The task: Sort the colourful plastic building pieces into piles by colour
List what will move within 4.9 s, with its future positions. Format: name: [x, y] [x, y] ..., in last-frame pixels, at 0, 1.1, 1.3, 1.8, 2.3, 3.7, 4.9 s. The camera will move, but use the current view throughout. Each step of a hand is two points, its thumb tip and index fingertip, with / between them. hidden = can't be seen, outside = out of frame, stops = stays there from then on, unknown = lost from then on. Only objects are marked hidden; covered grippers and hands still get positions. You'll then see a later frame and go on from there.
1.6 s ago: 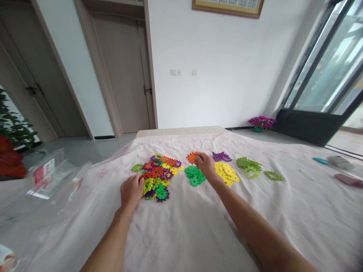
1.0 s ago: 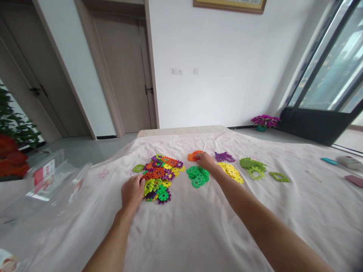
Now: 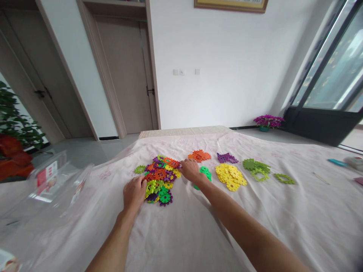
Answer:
orange plastic piece: [176, 164] [199, 155] hidden hidden hidden hidden hidden
orange plastic piece: hidden [174, 166] [175, 166] [177, 163] [199, 155] [200, 155] hidden
yellow plastic gear: [184, 171] [184, 171] [184, 171] [184, 171] [184, 171] [227, 167] hidden
right hand: [180, 169]/[182, 167] [192, 168]/[189, 165] [180, 170]/[175, 166] [184, 164]/[181, 166] [206, 158]/[203, 153] [233, 163]/[228, 161] [180, 182]/[176, 175]

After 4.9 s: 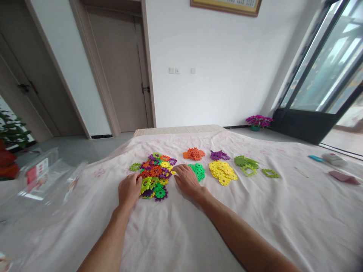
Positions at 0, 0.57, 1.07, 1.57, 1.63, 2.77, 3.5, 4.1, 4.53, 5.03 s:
purple toothed plastic piece: hidden [161, 172] [177, 167] [212, 155] [216, 154] [215, 153] hidden hidden hidden hidden
purple square plastic frame: hidden hidden [174, 177] [174, 177] [174, 177] [174, 177] [204, 156] [217, 154] [217, 154] hidden
orange square plastic piece: [156, 172] [168, 177] [164, 196] stops
right hand: [175, 178]/[171, 172] [170, 181]/[167, 178] [181, 165]/[178, 165] unknown

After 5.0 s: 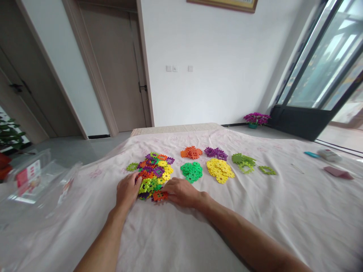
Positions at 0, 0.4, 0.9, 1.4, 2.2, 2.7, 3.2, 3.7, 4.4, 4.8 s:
orange square plastic piece: [160, 196] [188, 159] [201, 156] [192, 153] [192, 153] hidden hidden hidden hidden hidden
lime green plastic piece: [147, 184] [147, 184] [147, 184] [147, 184] [148, 184] [194, 153] [217, 156] [245, 159] hidden hidden
lime green plastic piece: hidden hidden hidden hidden hidden [144, 186] [144, 186] [149, 184] [155, 182] [207, 153]
left hand: [139, 177]/[139, 174] [139, 177]/[139, 174] [139, 177]/[139, 174] [139, 177]/[139, 174] [140, 177]/[139, 173] [140, 177]/[140, 173] [139, 177]/[140, 174] [147, 178]/[141, 169] [147, 177]/[149, 171] [150, 178]/[148, 171]
right hand: [165, 200]/[160, 195] [193, 162]/[191, 157] [206, 158]/[205, 157] [194, 156]/[194, 152] [157, 188]/[153, 187] [199, 156]/[197, 153] unknown

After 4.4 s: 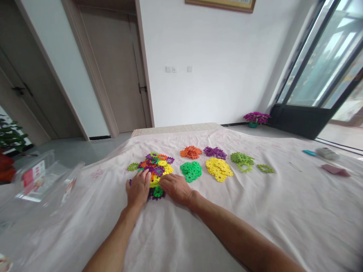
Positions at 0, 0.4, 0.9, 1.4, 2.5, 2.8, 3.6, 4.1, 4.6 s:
lime green plastic piece: [155, 181] [206, 153] [239, 157] hidden hidden hidden hidden hidden hidden
green plastic gear: hidden hidden hidden hidden [157, 187] [156, 187] [157, 192] [159, 190] [189, 165]
right hand: [160, 187]/[159, 186] [212, 153]/[210, 152] [240, 163]/[237, 155] [243, 161]/[240, 156] [158, 198]/[160, 191] [156, 200]/[156, 192] [159, 195]/[160, 194] [161, 190]/[161, 190] [190, 164]/[189, 163]

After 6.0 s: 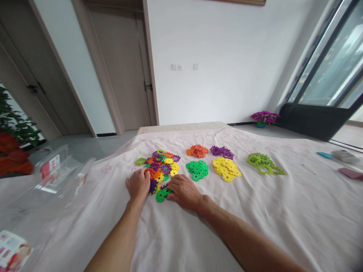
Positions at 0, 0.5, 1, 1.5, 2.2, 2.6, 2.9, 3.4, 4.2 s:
green plastic gear: [166, 192] [188, 168] [194, 166] hidden hidden hidden hidden hidden hidden
green plastic gear: [161, 196] [161, 196] [161, 196] [182, 177] [197, 163] [196, 165] hidden hidden hidden
purple plastic gear: [169, 190] [169, 190] [169, 190] [169, 190] [169, 190] [169, 190] [169, 190] [180, 161] [217, 151]
right hand: [165, 198]/[167, 192] [189, 167]/[188, 168] [178, 179]/[176, 175] unknown

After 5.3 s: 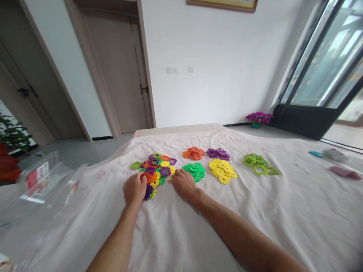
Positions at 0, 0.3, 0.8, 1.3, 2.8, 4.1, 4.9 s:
yellow plastic gear: [172, 178] [179, 169] [219, 162] hidden hidden hidden hidden
purple square plastic piece: [165, 172] [165, 172] [165, 172] [165, 172] [165, 172] [212, 151] [216, 152]
right hand: [170, 182]/[173, 183] [181, 172]/[179, 168] [222, 157]/[220, 155] [175, 188]/[176, 180] [182, 174]/[178, 168] [214, 152]/[213, 149] [176, 177]/[172, 173]

